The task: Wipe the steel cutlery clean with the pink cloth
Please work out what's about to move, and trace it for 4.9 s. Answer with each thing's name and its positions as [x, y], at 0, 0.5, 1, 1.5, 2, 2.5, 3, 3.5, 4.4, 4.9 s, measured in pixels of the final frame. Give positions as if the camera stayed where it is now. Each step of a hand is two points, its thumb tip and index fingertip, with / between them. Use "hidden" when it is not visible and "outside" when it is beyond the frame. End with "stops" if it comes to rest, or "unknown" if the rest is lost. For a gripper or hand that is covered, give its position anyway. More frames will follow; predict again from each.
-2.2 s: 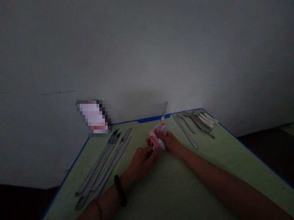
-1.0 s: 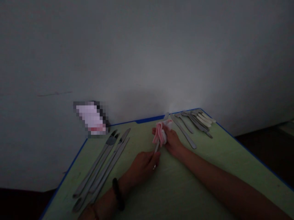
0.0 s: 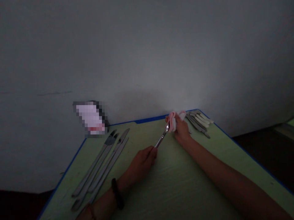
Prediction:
pink and white striped cloth: [174, 121] [160, 132] [168, 125] [157, 135] [159, 132] [167, 125] [178, 116] [153, 134] [160, 143] [158, 138]
steel table knife: [163, 136] [160, 133] [164, 133] [159, 132] [158, 135] [163, 138] [163, 135] [151, 130] [175, 124] [171, 127]
left hand: [157, 148]/[155, 160] [153, 149]/[152, 152] [156, 152]/[154, 153] [157, 154]/[155, 152] [157, 152]/[157, 146] [157, 157]/[156, 159] [158, 153]/[158, 157] [152, 144]/[155, 151] [155, 150]/[160, 142] [158, 152]/[160, 142]
right hand: [175, 114]/[171, 116] [160, 125]/[154, 133] [167, 120]/[162, 125] [158, 128]/[151, 136] [159, 125]/[152, 136] [167, 119]/[161, 126] [178, 110]/[172, 117] [153, 138]/[149, 130] [169, 120]/[168, 117] [171, 129]/[166, 125]

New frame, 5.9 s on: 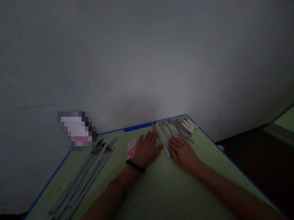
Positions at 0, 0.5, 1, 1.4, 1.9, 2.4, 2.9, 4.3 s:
pink and white striped cloth: [134, 149] [134, 149] [134, 149] [141, 150] [130, 156] [130, 155] [139, 148] [138, 139]
steel table knife: [161, 140] [164, 139] [166, 140] [154, 147] stops
steel table knife: [92, 181] [92, 181] [92, 181] [92, 181] [98, 170] [102, 180] [118, 167] [123, 164]
left hand: [162, 144]/[158, 133] [165, 144]/[163, 133] [162, 140]/[163, 131] [142, 160]/[147, 149] [114, 172]/[118, 167] [121, 175]/[123, 161] [109, 182]/[115, 173] [116, 179]/[123, 169]
right hand: [171, 150]/[167, 143] [170, 149]/[166, 141] [171, 148]/[167, 139] [157, 162]/[150, 149] [137, 162]/[134, 154] [139, 160]/[135, 154] [142, 153]/[142, 142] [151, 133]/[146, 135]

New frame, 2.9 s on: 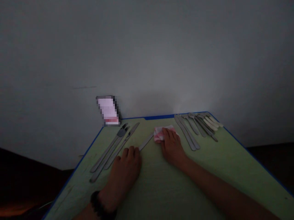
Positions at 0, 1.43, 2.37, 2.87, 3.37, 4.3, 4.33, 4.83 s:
pink and white striped cloth: [163, 134] [166, 124] [173, 122] [169, 123] [168, 128] [165, 129] [164, 129] [159, 132]
steel table knife: [140, 149] [144, 147] [148, 136] [160, 132] [159, 132] [161, 132] [160, 132] [161, 135]
left hand: [133, 159]/[137, 154] [138, 158]/[143, 152] [148, 140]/[150, 138] [154, 142]/[155, 140] [155, 143]/[157, 146] [157, 147]/[158, 151] [157, 146]/[158, 151] [158, 152]/[157, 154]
right hand: [162, 141]/[162, 131] [173, 123]/[167, 125] [181, 121]/[176, 120] [179, 120]/[170, 119] [171, 123]/[168, 122] [169, 125]/[166, 128] [169, 125]/[166, 128] [163, 131]/[157, 129]

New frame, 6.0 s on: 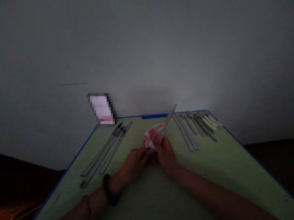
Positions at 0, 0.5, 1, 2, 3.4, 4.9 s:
steel table knife: [162, 129] [161, 127] [158, 133] [158, 137] [157, 140] [157, 141]
left hand: [153, 150]/[154, 162] [154, 147]/[153, 158] [155, 152]/[156, 161] [156, 148]/[155, 157] [157, 153]/[154, 162] [158, 154]/[154, 165]
right hand: [155, 137]/[151, 139] [156, 136]/[151, 142] [157, 132]/[152, 135] [157, 131]/[151, 133] [156, 132]/[151, 134] [155, 133]/[151, 135]

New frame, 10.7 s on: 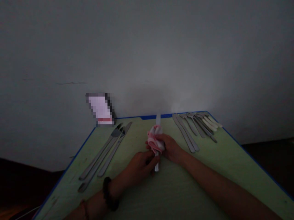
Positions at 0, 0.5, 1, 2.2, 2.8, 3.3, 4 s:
pink and white striped cloth: [156, 139] [156, 139] [156, 139] [155, 137] [150, 128] [156, 127] [161, 127]
steel table knife: [158, 142] [158, 142] [158, 142] [158, 137] [153, 128] [155, 130] [157, 131]
left hand: [159, 157]/[155, 169] [159, 158]/[155, 169] [159, 158]/[155, 170] [156, 151]/[157, 160] [154, 139]/[153, 148] stops
right hand: [155, 137]/[150, 137] [155, 137]/[150, 137] [156, 137]/[150, 137] [157, 132]/[151, 136] [151, 126]/[149, 128] [161, 119]/[152, 121] [166, 119]/[155, 121]

